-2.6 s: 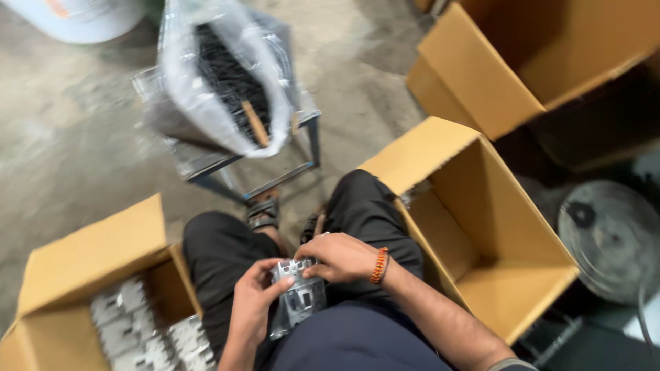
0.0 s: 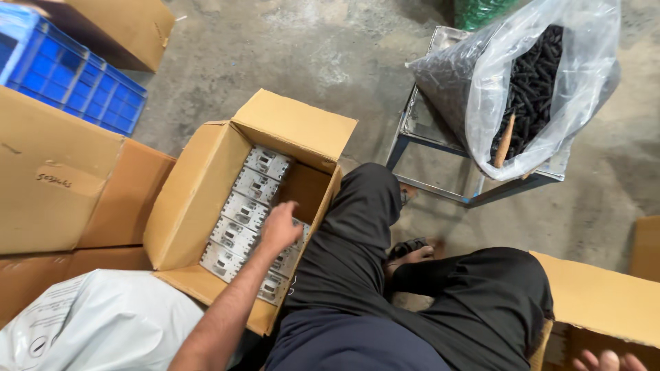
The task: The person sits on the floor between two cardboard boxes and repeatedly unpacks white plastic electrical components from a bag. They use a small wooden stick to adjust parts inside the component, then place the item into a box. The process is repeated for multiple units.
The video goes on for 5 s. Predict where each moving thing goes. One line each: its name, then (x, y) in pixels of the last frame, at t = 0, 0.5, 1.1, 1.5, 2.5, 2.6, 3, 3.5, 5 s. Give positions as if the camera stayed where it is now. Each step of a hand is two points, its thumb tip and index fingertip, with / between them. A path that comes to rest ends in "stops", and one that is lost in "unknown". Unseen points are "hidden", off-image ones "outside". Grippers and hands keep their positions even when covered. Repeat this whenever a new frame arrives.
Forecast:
white plastic breaker housing: (292, 235) (293, 201) (394, 255) (443, 253) (401, 263) (404, 261) (414, 276) (438, 271) (366, 239)
small clear plastic bag: (292, 235) (294, 199) (393, 237) (453, 237) (418, 271) (419, 269) (422, 277) (379, 231) (366, 203)
left hand: (301, 224)/(297, 206) (302, 215)/(292, 201) (384, 232)/(389, 217) (374, 227)/(374, 208) (388, 235)/(391, 232) (387, 231)/(392, 231) (388, 225)/(405, 242) (353, 196)/(366, 200) (357, 223)/(393, 228)

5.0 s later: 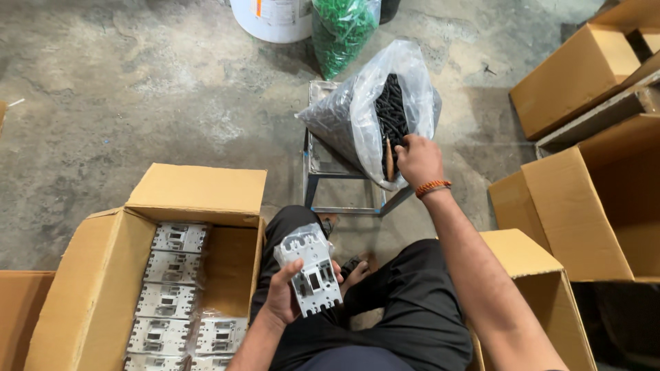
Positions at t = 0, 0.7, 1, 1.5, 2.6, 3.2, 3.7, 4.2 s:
white plastic breaker housing: (311, 274) (317, 271) (318, 265) (315, 264) (318, 269) (319, 269) (313, 261) (311, 261)
wooden-handled pointed tool: (389, 160) (389, 160) (389, 160) (389, 160) (388, 154) (422, 170) (359, 263) (356, 272)
small black plastic pin: hidden (382, 210) (339, 272) (334, 273) hidden hidden hidden hidden
left hand: (298, 262)/(331, 254) (305, 261)/(335, 258) (306, 255)/(334, 255) (303, 253)/(331, 252) (308, 259)/(333, 254) (307, 259)/(334, 255) (298, 251)/(328, 247) (295, 249)/(325, 245)
right hand: (398, 146)/(403, 140) (395, 211)/(391, 201) (355, 274)/(349, 264) (346, 279)/(341, 271) (390, 172)/(399, 169) (437, 168)/(439, 163) (372, 262)/(374, 246) (362, 272)/(372, 260)

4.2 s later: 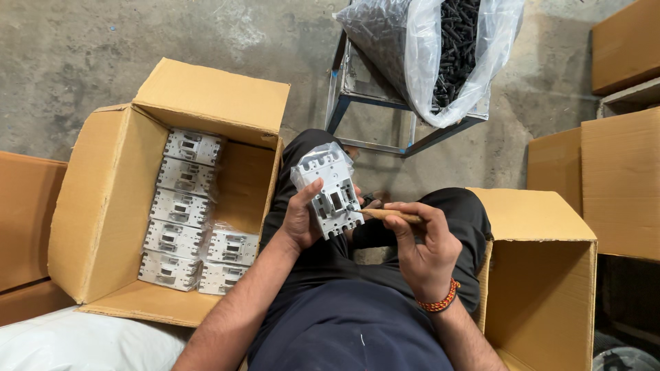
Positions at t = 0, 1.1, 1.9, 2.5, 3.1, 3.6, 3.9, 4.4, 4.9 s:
white plastic breaker housing: (332, 195) (336, 194) (334, 198) (369, 198) (387, 197) (385, 210) (387, 211) (402, 204) (412, 228)
small clear plastic bag: (321, 161) (325, 160) (324, 162) (355, 161) (361, 155) (372, 191) (370, 193) (391, 189) (424, 228)
wooden-handled pointed tool: (390, 214) (383, 216) (459, 95) (440, 79) stops
left hand: (318, 179)/(349, 180) (325, 182)/(349, 180) (323, 186)/(351, 185) (355, 186)/(380, 178) (377, 199)/(347, 150) (361, 187)/(358, 169) (355, 186)/(355, 175) (394, 208)/(395, 199) (403, 207)/(408, 207)
right hand: (391, 215)/(404, 205) (377, 216)/(386, 207) (457, 115)/(466, 118) (386, 226)/(380, 211) (402, 235)/(410, 215) (398, 244)/(411, 222) (397, 244)/(412, 223) (415, 236)/(421, 219) (450, 246)/(463, 221)

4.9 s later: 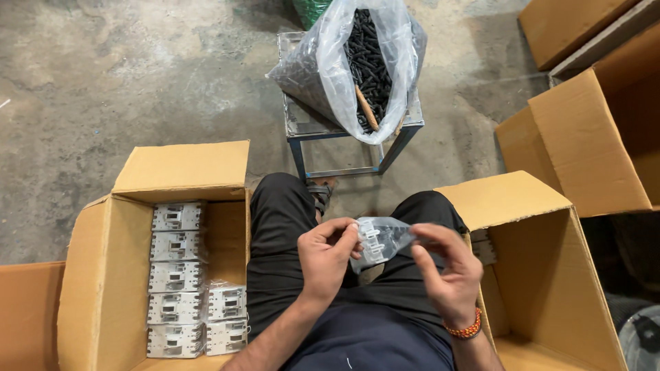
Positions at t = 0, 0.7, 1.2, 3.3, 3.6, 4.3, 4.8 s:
white plastic breaker housing: (369, 243) (367, 267) (349, 272) (492, 267) (487, 262) (488, 270) (489, 279)
small clear plastic bag: (381, 240) (368, 236) (347, 284) (492, 267) (487, 262) hidden hidden
white plastic breaker housing: (228, 302) (228, 302) (228, 302) (228, 302) (228, 302) (228, 302) (225, 272)
left hand: (356, 226)/(362, 226) (378, 280)/(376, 236) (351, 270)/(339, 253) (276, 217)/(270, 218) (298, 210)/(293, 210) (243, 289)/(237, 270) (234, 281)/(224, 275)
right hand: (409, 251)/(415, 225) (375, 237)/(361, 237) (358, 260)/(350, 247) (490, 268)/(485, 278) (481, 261)/(490, 273) (411, 232)/(407, 230) (370, 246)/(366, 243)

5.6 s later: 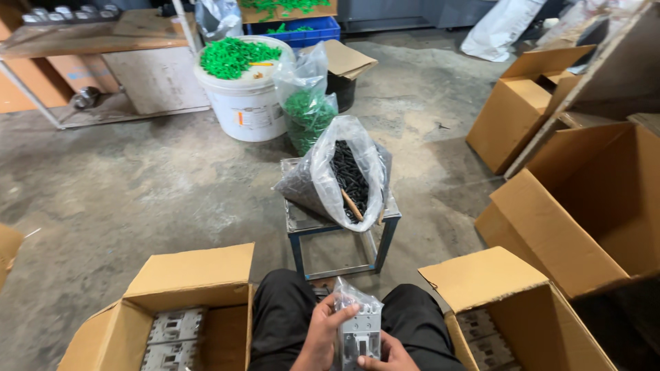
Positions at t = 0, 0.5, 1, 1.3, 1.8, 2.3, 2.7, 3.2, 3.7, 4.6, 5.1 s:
white plastic breaker housing: (359, 332) (354, 331) (365, 303) (358, 307) (360, 316) (366, 324) (372, 322) (407, 314) (403, 326) (394, 324) (377, 328)
small clear plastic bag: (357, 314) (355, 324) (376, 297) (372, 300) (376, 316) (375, 323) (377, 322) (347, 304) (340, 322) (339, 329) outside
left hand: (355, 310)/(355, 301) (346, 304)/(344, 297) (340, 290)/(354, 289) (339, 291)/(347, 289) (333, 287)/(346, 294) (338, 293)/(350, 296) (337, 291)/(347, 295) (315, 283)/(322, 285) (304, 275)/(315, 284) (325, 281)/(336, 294) (376, 354)/(390, 332)
right hand: (360, 358)/(356, 327) (360, 352)/(358, 331) (372, 318)/(375, 298) (398, 309)/(404, 296) (415, 320)/(403, 314) (391, 333)/(387, 325) (396, 339)/(392, 327) (436, 321)/(427, 314) (439, 320)/(425, 319) (428, 313)/(417, 312) (387, 284)/(376, 291)

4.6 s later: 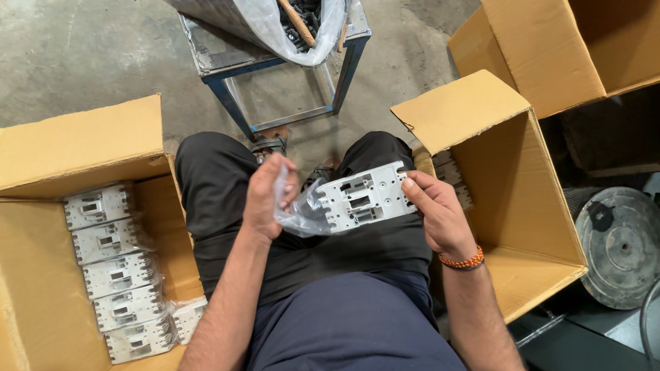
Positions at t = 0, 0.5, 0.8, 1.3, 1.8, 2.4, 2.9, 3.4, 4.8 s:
white plastic breaker housing: (365, 198) (346, 206) (329, 184) (323, 187) (330, 194) (329, 197) (334, 213) (340, 218) (305, 223)
small clear plastic bag: (301, 209) (338, 258) (342, 234) (336, 232) (347, 210) (348, 214) (331, 201) (335, 206) (267, 255)
left hand: (275, 157)/(293, 171) (346, 236)/(361, 206) (341, 226)/(345, 185) (338, 219)/(342, 181) (338, 222)/(334, 165) (338, 221)/(331, 164) (341, 222)/(333, 165) (351, 229)/(339, 169) (286, 228)/(291, 187)
right hand: (407, 183)/(393, 181) (356, 154)/(343, 163) (371, 181)/(368, 168) (360, 214)/(358, 203) (358, 223)/(354, 210) (362, 223)/(359, 212) (351, 223)/(347, 230) (352, 225)/(347, 229) (348, 218)/(337, 203)

